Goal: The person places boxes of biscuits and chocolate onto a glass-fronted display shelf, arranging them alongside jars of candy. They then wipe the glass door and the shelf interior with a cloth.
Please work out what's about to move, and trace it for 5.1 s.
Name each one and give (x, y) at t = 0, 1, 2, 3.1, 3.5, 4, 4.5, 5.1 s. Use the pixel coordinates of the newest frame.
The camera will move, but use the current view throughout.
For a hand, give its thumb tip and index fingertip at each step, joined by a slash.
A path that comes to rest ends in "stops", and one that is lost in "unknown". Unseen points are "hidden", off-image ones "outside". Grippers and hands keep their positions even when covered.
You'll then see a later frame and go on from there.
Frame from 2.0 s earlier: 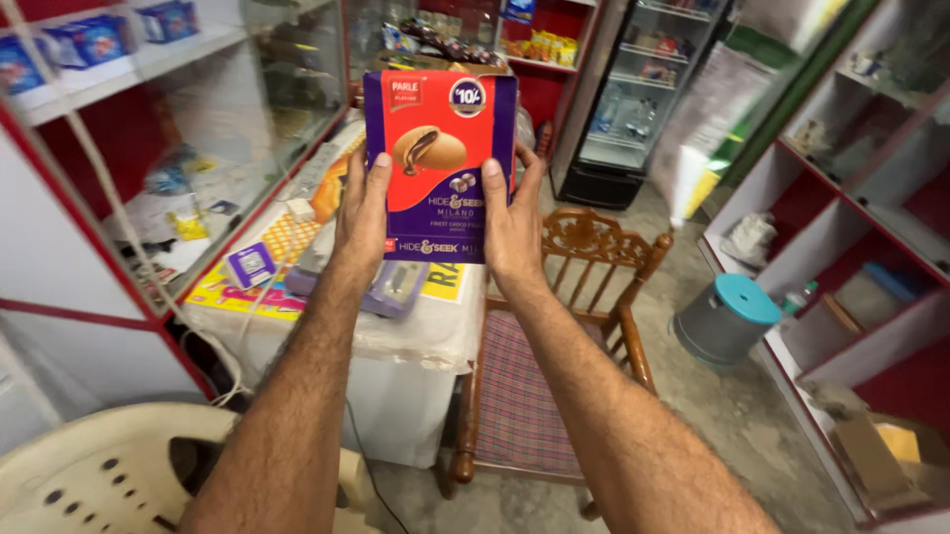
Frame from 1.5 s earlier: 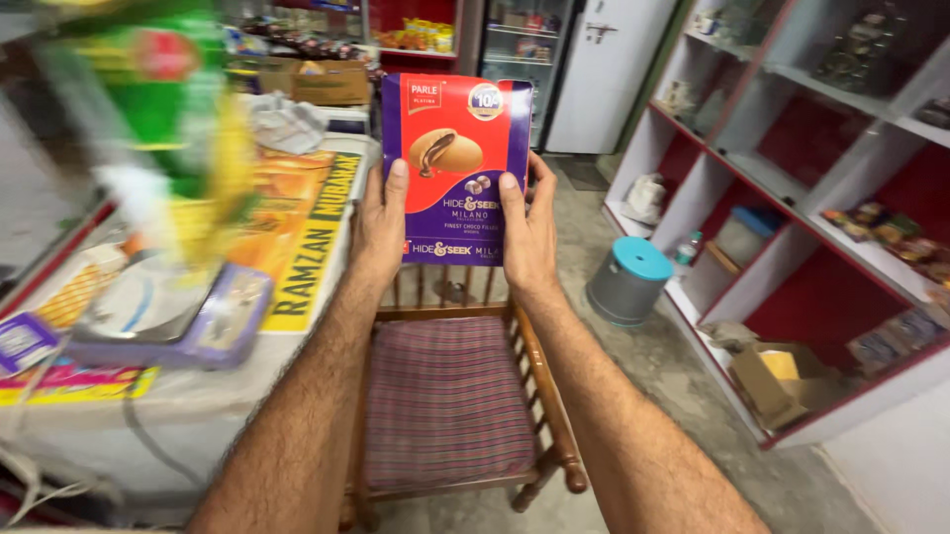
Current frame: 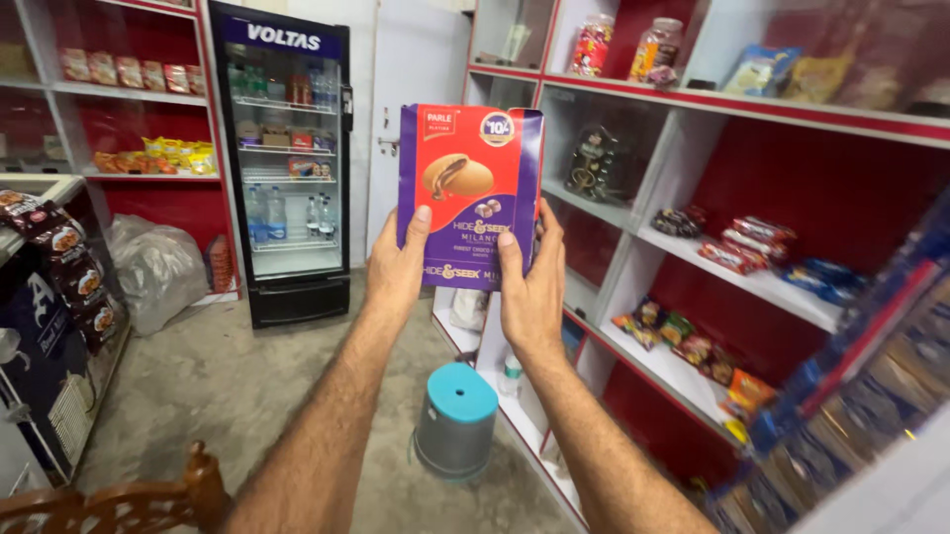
red and purple Hide & Seek biscuit box: (469, 196) (490, 104) (532, 42) outside outside outside outside outside
left hand: (424, 208)/(419, 203) (462, 104)/(455, 105) (504, 57)/(508, 52) (516, 10)/(527, 0) outside outside outside outside
right hand: (506, 233)/(541, 200) (494, 120)/(523, 105) (524, 59)/(549, 45) (537, 14)/outside outside outside outside outside

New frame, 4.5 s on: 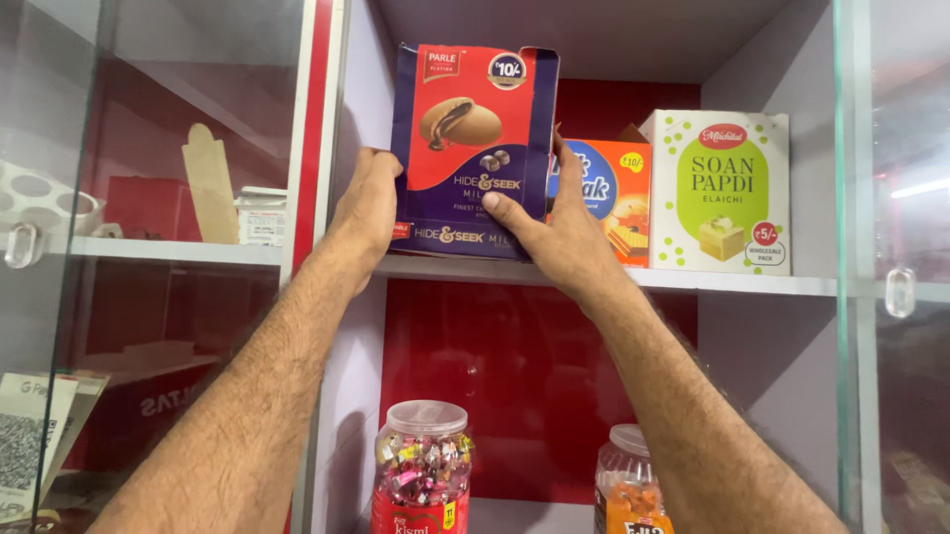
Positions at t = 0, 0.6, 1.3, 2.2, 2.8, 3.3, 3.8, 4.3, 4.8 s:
red and purple Hide & Seek biscuit box: (472, 151) (521, 148) (547, 139) (538, 139) (564, 115) (528, 159) (489, 174) (450, 227) (450, 227)
purple and pink Choco Blitz box: hidden hidden (477, 237) (438, 131) (406, 94) (403, 77) (421, 74) (476, 103) (555, 115)
left hand: (391, 161)/(399, 166) (435, 176)/(444, 173) (471, 161)/(467, 208) (459, 161)/(424, 175) (392, 96)/(398, 96) (370, 74)/(397, 87) (377, 41)/(409, 71) (453, 108)/(451, 107) (524, 133)/(503, 129)
right hand: (489, 197)/(564, 140) (548, 183)/(585, 145) (574, 180)/(592, 164) (577, 166)/(573, 165) (595, 157)/(646, 118) (560, 187)/(606, 152) (509, 206)/(554, 165) (486, 165)/(518, 131) (558, 174)/(611, 123)

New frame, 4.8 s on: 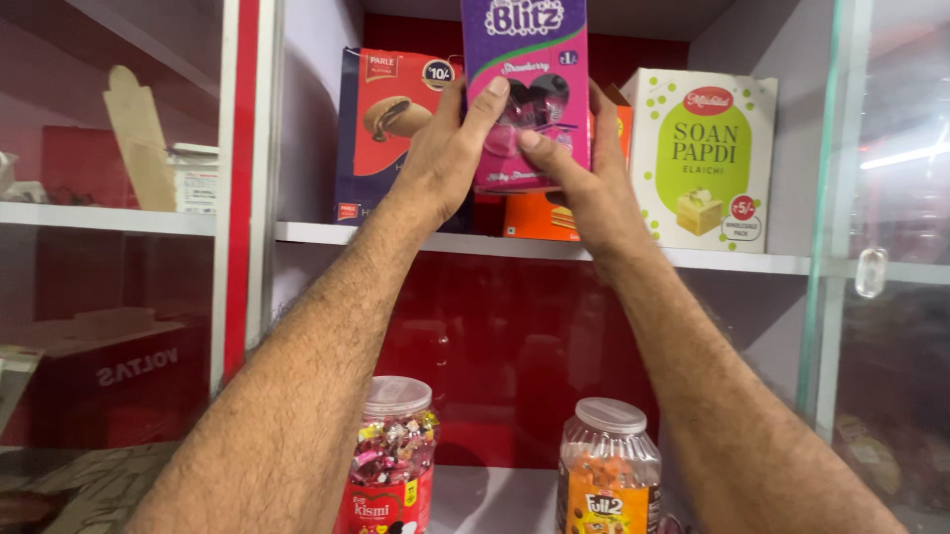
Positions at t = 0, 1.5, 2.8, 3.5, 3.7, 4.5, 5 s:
red and purple Hide & Seek biscuit box: (401, 139) (424, 147) stops
purple and pink Choco Blitz box: (527, 71) (585, 85) (523, 119) (533, 124) stops
left hand: (490, 90)/(471, 86) (491, 212)/(403, 108) (465, 140)/(452, 183) (477, 146)/(467, 188) (481, 150)/(466, 191) (500, 162)/(458, 231) (495, 160)/(457, 227)
right hand: (526, 139)/(588, 83) (596, 135)/(626, 108) (549, 171)/(569, 121) (551, 168)/(581, 131) (555, 171)/(577, 136) (553, 173)/(594, 120) (544, 166)/(594, 125)

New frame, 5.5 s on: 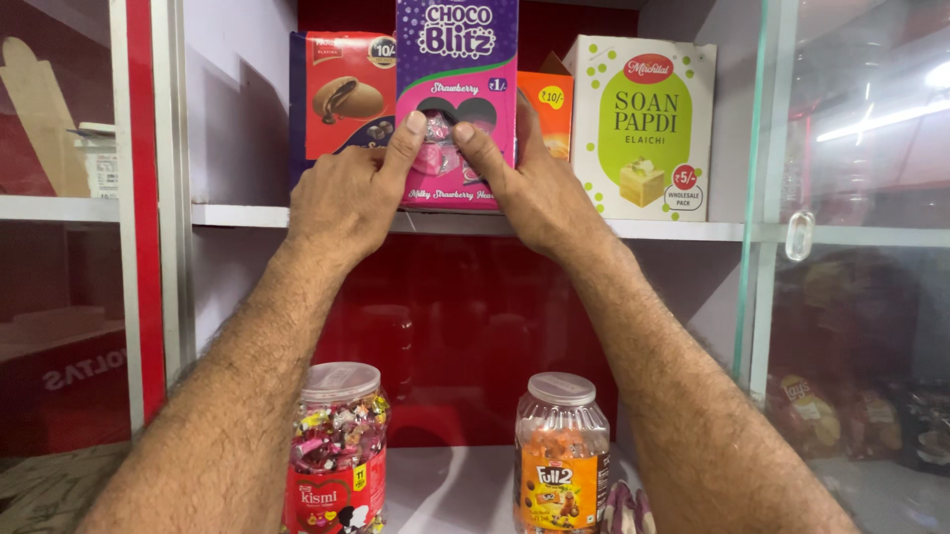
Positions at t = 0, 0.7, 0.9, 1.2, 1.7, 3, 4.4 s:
left hand: (416, 128)/(400, 191) (416, 125)/(409, 193) (419, 134)/(407, 190) (418, 131)/(403, 185) (373, 111)/(343, 135) (331, 125)/(286, 103) (435, 135)/(415, 136)

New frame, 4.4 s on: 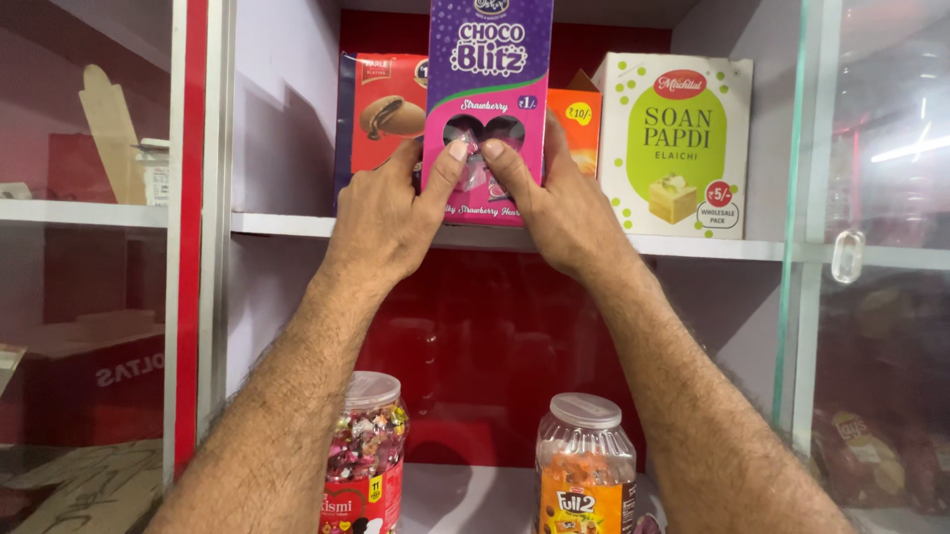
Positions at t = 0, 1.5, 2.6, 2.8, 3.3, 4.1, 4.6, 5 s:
purple and pink Choco Blitz box: (487, 104) hidden (451, 500) (439, 494) (430, 522) stops
left hand: (462, 148)/(444, 151) outside/(411, 476) outside/(400, 517) outside/(387, 512) outside/(365, 526) outside outside outside
right hand: (490, 146)/(533, 109) outside outside/(499, 472) outside/(487, 471) outside/(486, 500) outside outside outside

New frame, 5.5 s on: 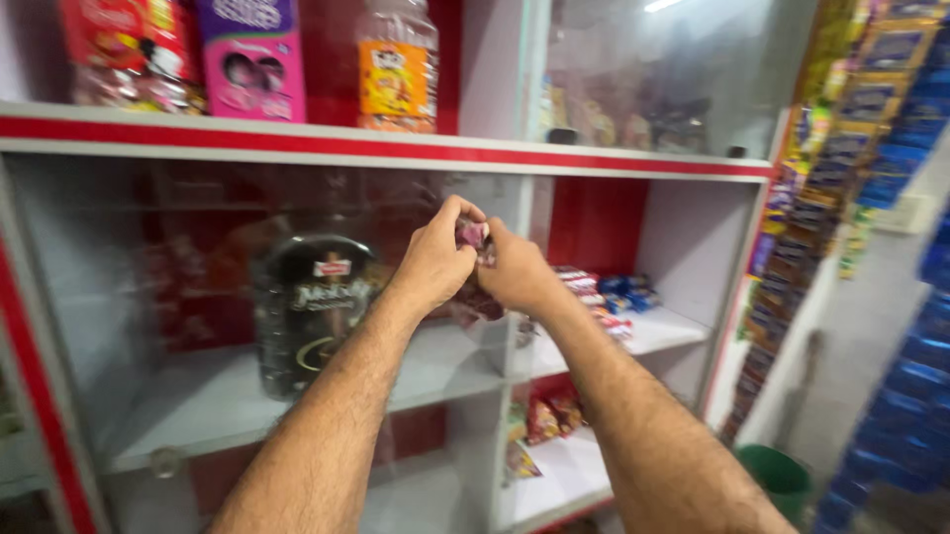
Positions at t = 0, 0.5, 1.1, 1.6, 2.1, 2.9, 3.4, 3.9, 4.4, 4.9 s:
pink and white checked cloth: (475, 260) (580, 347) (568, 325) (536, 339) stops
clear Full2 candy jar with orange label: (398, 62) (398, 62) (398, 62) (398, 62) (397, 57) (424, 61) (457, 65) stops
left hand: (470, 245)/(475, 219) (568, 327)/(570, 304) (551, 305)/(555, 288) (489, 182)/(484, 167) (383, 108)/(346, 84) (368, 131)/(376, 92) (402, 126)/(417, 95) (409, 109)/(398, 103) (424, 172)/(410, 119) (455, 229)/(434, 166)
right hand: (475, 260)/(484, 230) (579, 340)/(584, 314) (537, 352)/(544, 328) (531, 196)/(531, 182) (388, 110)/(432, 74) (397, 124)/(466, 54) (420, 126)/(500, 64) (430, 124)/(482, 86) (448, 198)/(475, 119) (469, 244)/(480, 176)

